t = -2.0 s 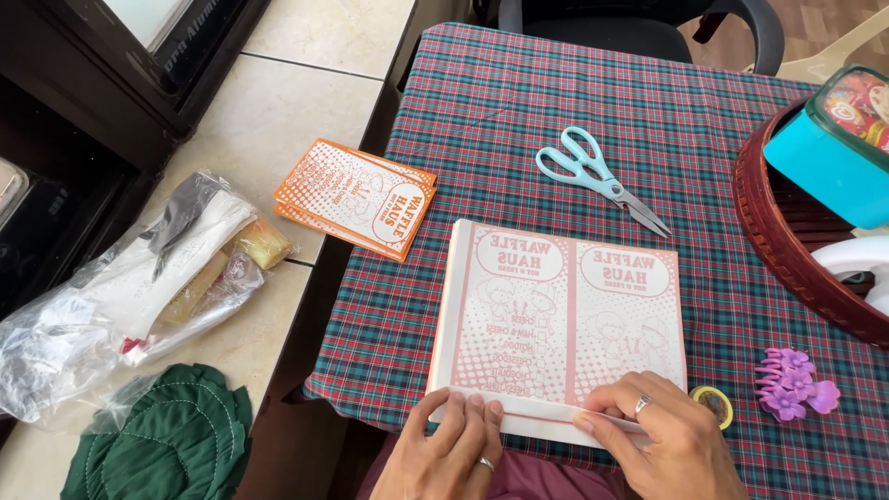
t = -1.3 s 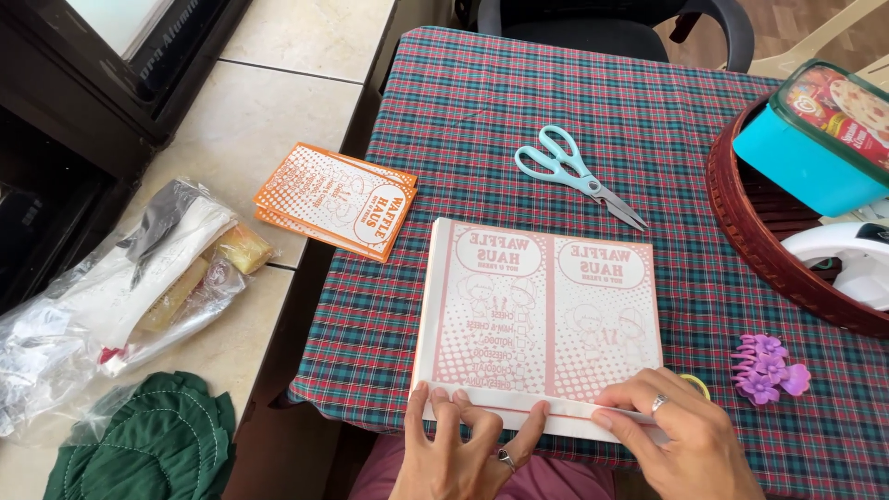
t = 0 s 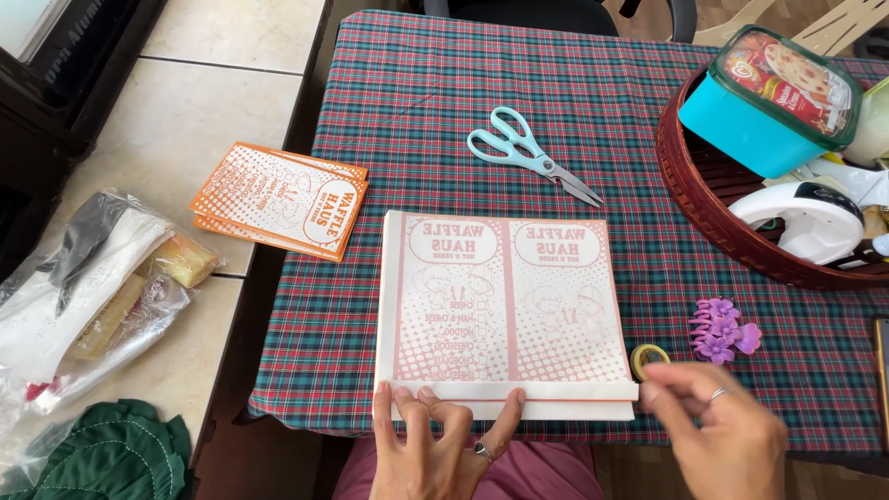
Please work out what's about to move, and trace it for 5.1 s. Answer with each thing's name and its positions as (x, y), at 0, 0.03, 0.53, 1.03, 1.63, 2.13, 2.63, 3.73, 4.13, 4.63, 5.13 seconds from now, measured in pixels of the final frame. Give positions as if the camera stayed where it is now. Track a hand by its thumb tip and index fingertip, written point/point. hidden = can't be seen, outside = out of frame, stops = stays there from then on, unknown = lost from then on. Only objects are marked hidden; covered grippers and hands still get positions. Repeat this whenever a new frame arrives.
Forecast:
small round yellow lid: (649, 361) (649, 363) (631, 385) (586, 395) (546, 402) (547, 401) (575, 399) (455, 397) (476, 399) (412, 385) (447, 397)
left hand: (420, 399)/(520, 388) (424, 399)/(520, 388) (452, 408)/(517, 386) (464, 414)/(517, 385) (462, 420)/(486, 396) (462, 426)/(471, 394) (454, 418)/(476, 391) (491, 478)/(480, 392) (512, 425)/(488, 395) (437, 400)/(417, 381) (459, 412)/(442, 395)
right hand: (649, 387)/(645, 372) (662, 380)/(657, 365) (613, 409)/(618, 395) (565, 410)/(575, 392) (536, 420)/(547, 397) (528, 419)/(534, 379) (556, 411)/(565, 380) (456, 401)/(483, 332) (516, 413)/(508, 392) stops

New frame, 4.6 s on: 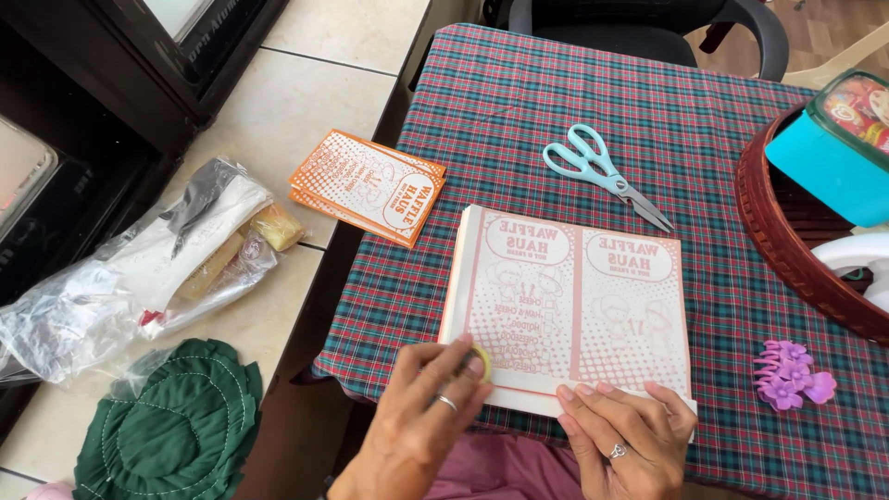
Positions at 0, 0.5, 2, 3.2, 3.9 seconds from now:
Waffle Haus printed paper wrapper: (576, 308) (577, 312) (575, 314) (559, 313) (547, 292)
small round yellow lid: (475, 364) (507, 381) (399, 320) stops
left hand: (492, 385)/(478, 363) (512, 400)/(499, 381) (477, 384)/(468, 388) (463, 392)/(490, 363) (591, 432)/(566, 440)
right hand: (565, 407)/(561, 395) (565, 410)/(561, 397) (558, 414)/(555, 397) (558, 401)/(553, 384) (629, 430)/(634, 419)

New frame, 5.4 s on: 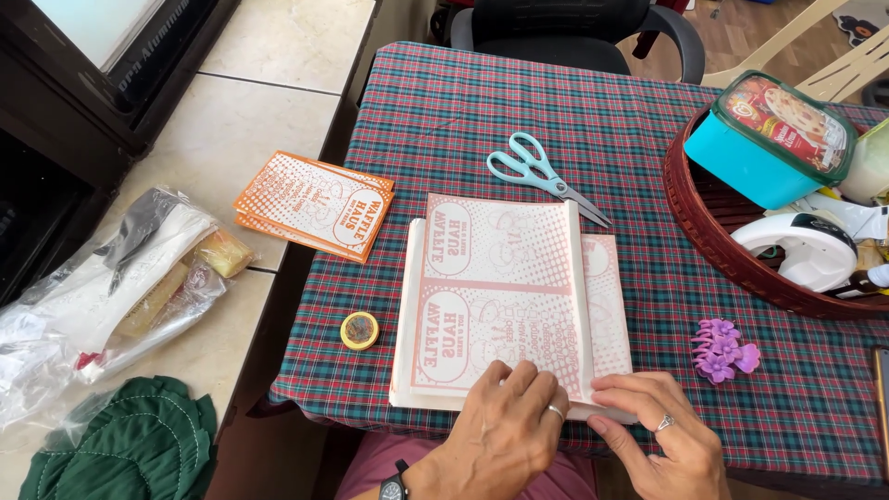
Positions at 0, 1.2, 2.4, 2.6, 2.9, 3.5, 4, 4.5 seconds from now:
left hand: (553, 400)/(553, 398) (570, 383)/(552, 386) (560, 403)/(546, 371) (502, 399)/(479, 382) (459, 382)/(437, 379) (446, 373)/(423, 385) (439, 380)/(415, 375) (445, 409)/(454, 393)
right hand: (593, 415)/(592, 395) (600, 394)/(600, 394) (596, 422)/(589, 408) (547, 450)/(549, 403) (531, 451)/(538, 397) (532, 430)/(540, 396) (543, 428)/(544, 397) (536, 450)/(529, 404)

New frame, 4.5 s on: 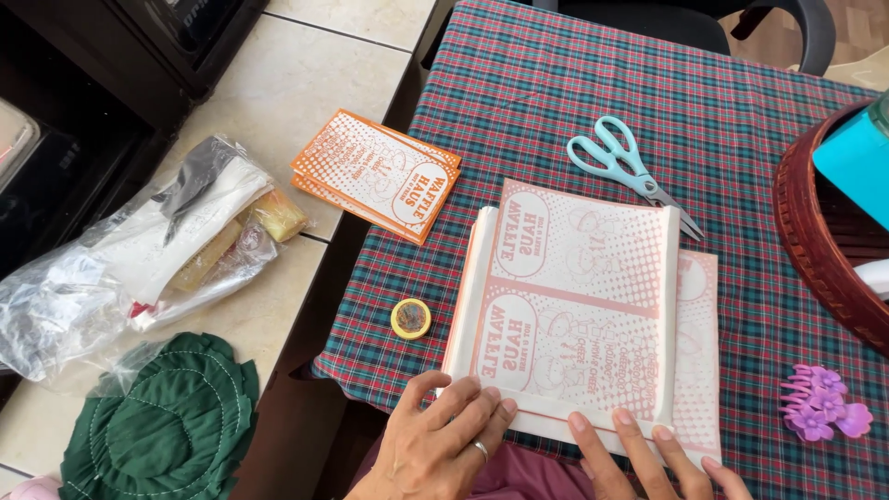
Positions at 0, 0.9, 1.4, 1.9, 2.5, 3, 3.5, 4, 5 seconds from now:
Waffle Haus printed paper wrapper: (578, 300) (579, 300) (575, 296) (574, 294) (578, 296) (579, 299) (579, 294) (582, 297) (567, 317)
small round yellow lid: (410, 318) (538, 403) hidden hidden hidden (580, 424) (601, 423) (609, 434) (657, 430)
left hand: (500, 422)/(510, 405) (546, 451)/(568, 416) (501, 454)/(514, 411) (588, 444)/(598, 416) (571, 454)/(582, 414) (587, 465)/(599, 433) (577, 453)/(598, 417) (569, 441)/(555, 402) (607, 471)/(617, 468)
right hand: (587, 475)/(584, 424) (595, 462)/(581, 425) (611, 445)/(579, 419) (666, 461)/(628, 421) (673, 475)/(626, 416) (668, 464)/(622, 424) (632, 471)/(623, 430) (596, 438)/(608, 431) (628, 424)/(648, 419)

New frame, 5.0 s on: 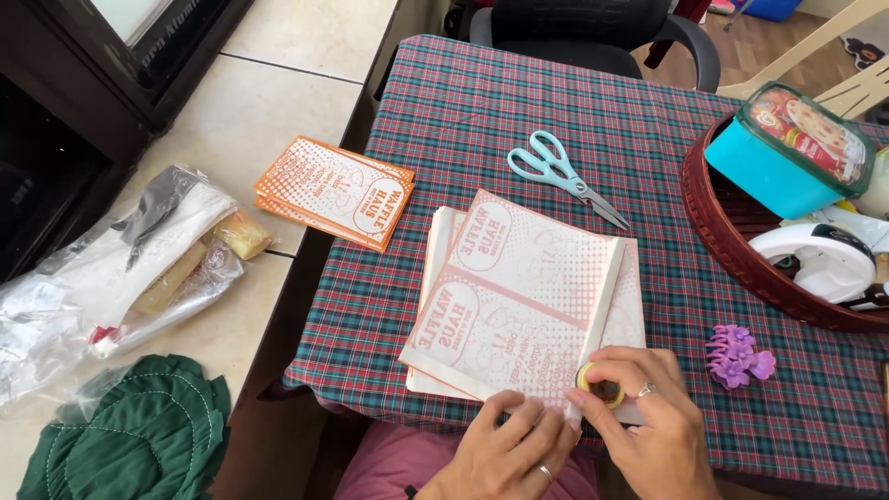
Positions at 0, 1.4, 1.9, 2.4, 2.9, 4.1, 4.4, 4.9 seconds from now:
Waffle Haus printed paper wrapper: (520, 301) (499, 385) (514, 453) (497, 451) (495, 455) (616, 403) (579, 284) (530, 306)
small round yellow lid: (600, 383) (665, 311) stops
left hand: (567, 432)/(575, 427) (562, 463)/(563, 480) (557, 417)/(549, 369) (524, 400)/(514, 390) (508, 412)/(499, 399) (604, 423)/(632, 411) (549, 367)/(585, 359) (494, 391)/(502, 381)
right hand: (580, 387)/(595, 379) (610, 388)/(609, 356) (556, 438)/(556, 406) (574, 483)/(567, 465) (576, 478)/(576, 469) (649, 426)/(702, 379) (662, 364)/(672, 362) (583, 398)/(568, 382)

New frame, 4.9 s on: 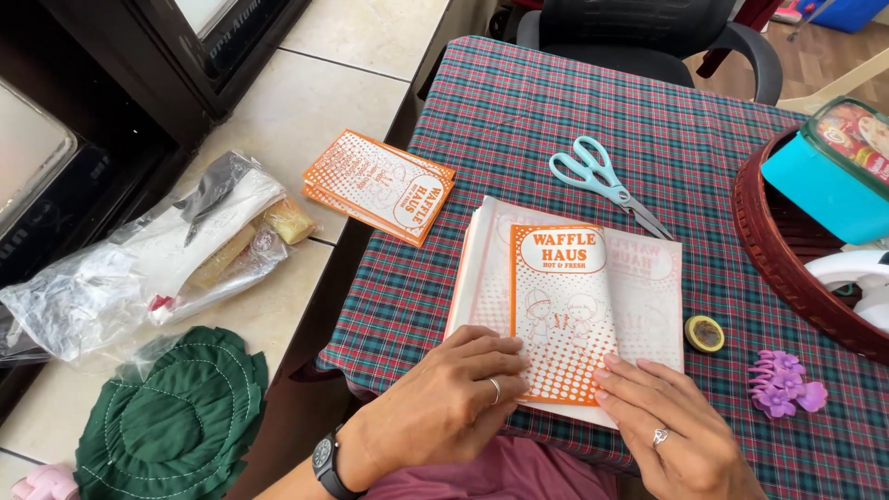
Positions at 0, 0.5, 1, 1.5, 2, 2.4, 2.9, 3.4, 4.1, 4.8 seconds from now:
small round yellow lid: (703, 333) (703, 333) (703, 333) (703, 333) (703, 333) (706, 333) (575, 387) (619, 387) (601, 358) (589, 308)
left hand: (519, 398)/(528, 389) (523, 400)/(524, 395) (528, 382)/(517, 386) (530, 377)/(522, 380) (520, 385)/(532, 363) (523, 384)/(533, 370) (533, 386)/(532, 372) (533, 382)/(532, 368) (528, 398)/(572, 389) (530, 391)/(555, 344)
right hand: (610, 415)/(596, 397) (610, 415)/(596, 395) (608, 417)/(594, 400) (607, 417)/(592, 400) (642, 399)/(634, 370) (693, 351)/(703, 345) (570, 400)/(576, 370) (607, 394)/(620, 369) (590, 372)/(597, 339) (581, 321)/(586, 294)

